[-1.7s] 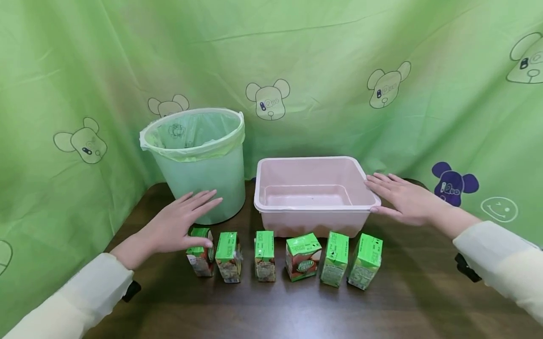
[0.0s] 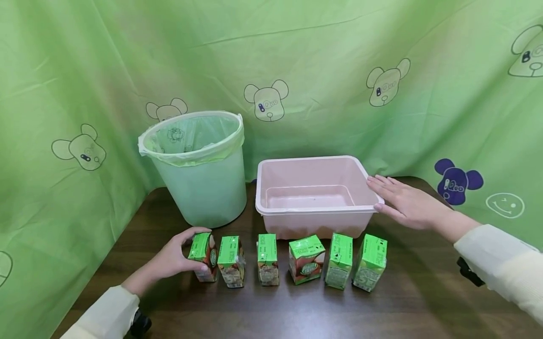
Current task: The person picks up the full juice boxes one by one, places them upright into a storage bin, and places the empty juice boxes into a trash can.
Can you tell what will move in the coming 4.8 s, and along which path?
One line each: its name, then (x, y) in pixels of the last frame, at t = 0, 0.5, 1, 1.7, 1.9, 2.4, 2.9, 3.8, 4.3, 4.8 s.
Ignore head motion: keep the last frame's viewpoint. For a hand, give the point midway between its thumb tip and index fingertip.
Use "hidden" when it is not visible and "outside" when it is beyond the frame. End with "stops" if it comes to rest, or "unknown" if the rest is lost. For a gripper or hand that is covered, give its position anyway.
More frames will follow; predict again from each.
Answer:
green and red juice box: (204, 257) (205, 257) (200, 238) (214, 204) (233, 196) (280, 185) (312, 172) (333, 181) (336, 188) (335, 194)
left hand: (223, 248) (224, 247) (219, 229) (234, 194) (253, 186) (306, 172) (337, 159) (358, 168) (359, 184) (358, 194)

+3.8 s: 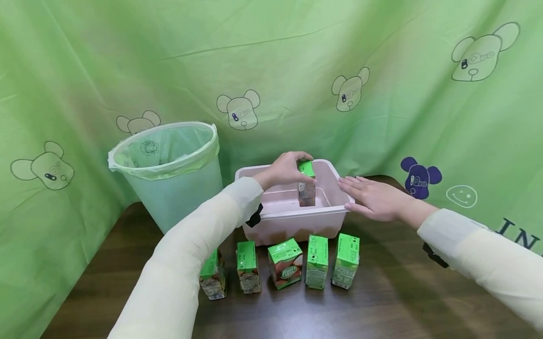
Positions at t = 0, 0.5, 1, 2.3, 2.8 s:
green and red juice box: (306, 184) (310, 190) (310, 196) stops
left hand: (329, 170) (331, 185) (331, 194) (335, 196) (331, 192)

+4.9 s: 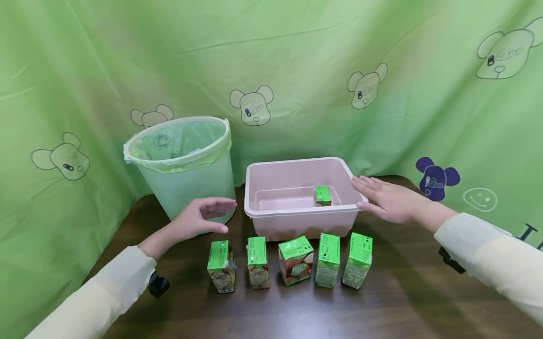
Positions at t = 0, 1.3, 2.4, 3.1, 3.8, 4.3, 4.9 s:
green and orange juice box: (221, 266) (222, 266) (216, 246) (233, 199) (281, 170) (297, 182) (305, 190)
left hand: (247, 215) (242, 257) (236, 231) (255, 182) (303, 155) (318, 169) (327, 181)

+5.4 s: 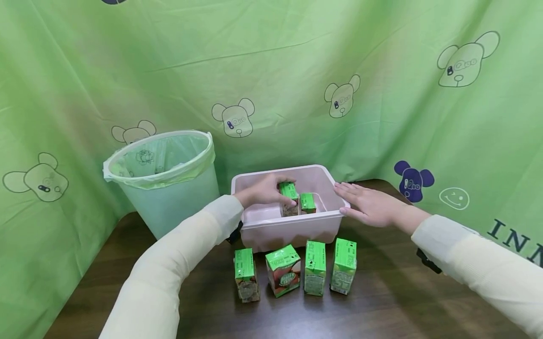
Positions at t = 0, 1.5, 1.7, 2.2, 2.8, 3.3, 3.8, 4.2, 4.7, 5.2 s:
left hand: (310, 192) (313, 203) (313, 203) (312, 202) (310, 195) (301, 190) (281, 194) (269, 216) (261, 254) (265, 260)

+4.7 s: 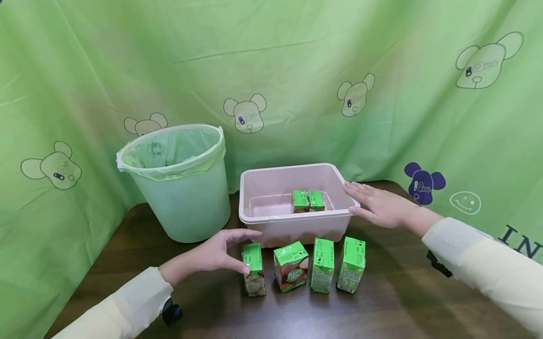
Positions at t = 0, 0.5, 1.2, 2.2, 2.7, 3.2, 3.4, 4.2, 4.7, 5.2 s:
green and orange juice box: (254, 269) (254, 269) (254, 269) (253, 251) (259, 208) (271, 176) (274, 179) (279, 191) (281, 196) (282, 198)
left hand: (270, 250) (273, 257) (275, 258) (276, 235) (279, 190) (290, 161) (294, 163) (300, 179) (302, 187) (302, 193)

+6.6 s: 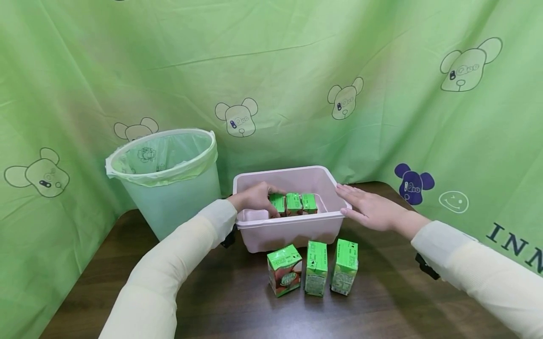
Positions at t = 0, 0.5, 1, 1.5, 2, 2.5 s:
left hand: (298, 205) (296, 206) (297, 204) (295, 197) (291, 187) (277, 183)

